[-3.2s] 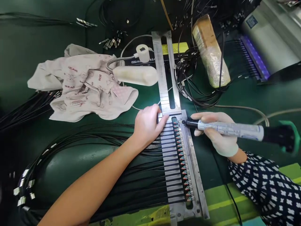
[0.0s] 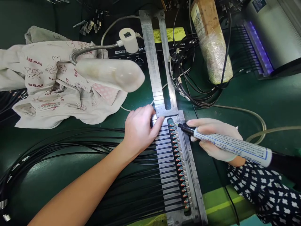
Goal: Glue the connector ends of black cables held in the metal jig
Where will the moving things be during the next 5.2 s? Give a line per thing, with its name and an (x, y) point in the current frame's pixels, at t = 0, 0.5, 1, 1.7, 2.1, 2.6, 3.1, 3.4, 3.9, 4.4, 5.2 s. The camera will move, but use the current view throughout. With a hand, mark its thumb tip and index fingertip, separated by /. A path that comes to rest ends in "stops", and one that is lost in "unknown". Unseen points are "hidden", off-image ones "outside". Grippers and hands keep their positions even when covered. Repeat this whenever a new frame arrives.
black glue dispenser syringe with white label: (237, 147) (238, 151) (241, 152) (238, 150) (242, 153) (241, 158) (242, 160) (242, 159) (240, 156) (248, 172) (246, 169)
right hand: (197, 141)/(197, 132) (196, 146)/(195, 137) (199, 149)/(199, 138) (198, 147)/(196, 137) (201, 148)/(202, 138) (198, 155)/(198, 142) (200, 157)/(200, 144) (200, 156)/(198, 144) (199, 153)/(198, 141) (204, 162)/(203, 151) (203, 163)/(202, 152)

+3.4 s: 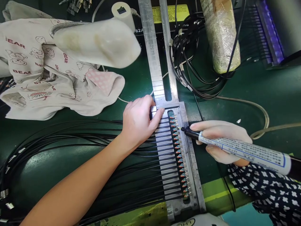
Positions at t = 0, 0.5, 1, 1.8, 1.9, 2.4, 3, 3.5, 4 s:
black glue dispenser syringe with white label: (247, 152) (246, 149) (253, 164) (251, 162) (251, 162) (248, 158) (255, 174) (251, 171) (252, 170)
right hand: (202, 149)/(201, 136) (201, 145)/(200, 133) (205, 155)/(205, 143) (204, 156)/(204, 144) (205, 155)/(204, 144) (204, 152)/(204, 140) (207, 165)/(207, 152) (207, 164)/(206, 153) (206, 163)/(204, 152)

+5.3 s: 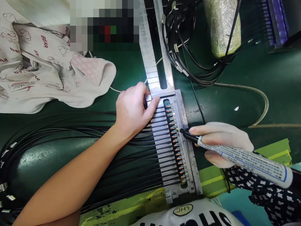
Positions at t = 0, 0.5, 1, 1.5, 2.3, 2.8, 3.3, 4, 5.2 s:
black glue dispenser syringe with white label: (248, 161) (250, 162) (248, 158) (248, 167) (250, 167) (252, 168) (251, 172) (252, 174) (253, 179)
right hand: (203, 151)/(201, 144) (204, 150)/(202, 146) (205, 149)/(202, 143) (204, 158)/(202, 150) (205, 157)/(203, 152) (208, 158)/(205, 152) (205, 161)/(204, 155) (209, 161)/(208, 158) (209, 167)/(207, 161)

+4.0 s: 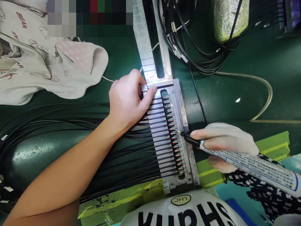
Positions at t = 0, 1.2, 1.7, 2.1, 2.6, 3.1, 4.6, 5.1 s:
black glue dispenser syringe with white label: (253, 166) (253, 172) (254, 173) (252, 170) (256, 174) (254, 180) (252, 176) hidden
right hand: (207, 153)/(205, 150) (207, 159)/(205, 153) (207, 160)/(206, 155) (206, 159)/(205, 153) (210, 165)/(209, 156) (208, 166)/(206, 159) (210, 164)/(207, 159) unknown

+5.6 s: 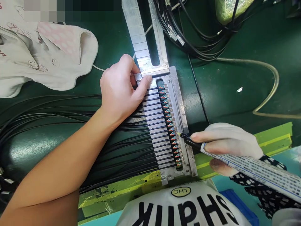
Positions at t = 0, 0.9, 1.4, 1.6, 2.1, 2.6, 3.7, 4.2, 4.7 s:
black glue dispenser syringe with white label: hidden (249, 159) (249, 160) (249, 159) (251, 161) (250, 159) (259, 182) stops

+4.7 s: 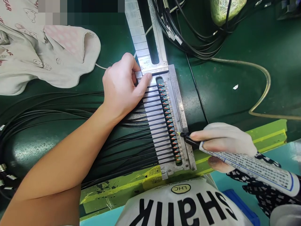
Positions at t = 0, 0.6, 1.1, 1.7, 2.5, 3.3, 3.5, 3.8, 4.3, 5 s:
black glue dispenser syringe with white label: (251, 167) (248, 163) (250, 174) (252, 174) (252, 175) (253, 175) (251, 173) (251, 171) (253, 174) (264, 183)
right hand: (208, 157)/(203, 150) (204, 152)/(202, 148) (208, 163)/(205, 157) (210, 163)/(205, 157) (211, 163)/(205, 157) (213, 165)/(205, 158) (210, 163)/(204, 156) (208, 161)/(205, 155) (213, 163)/(206, 157) (222, 177)/(212, 164)

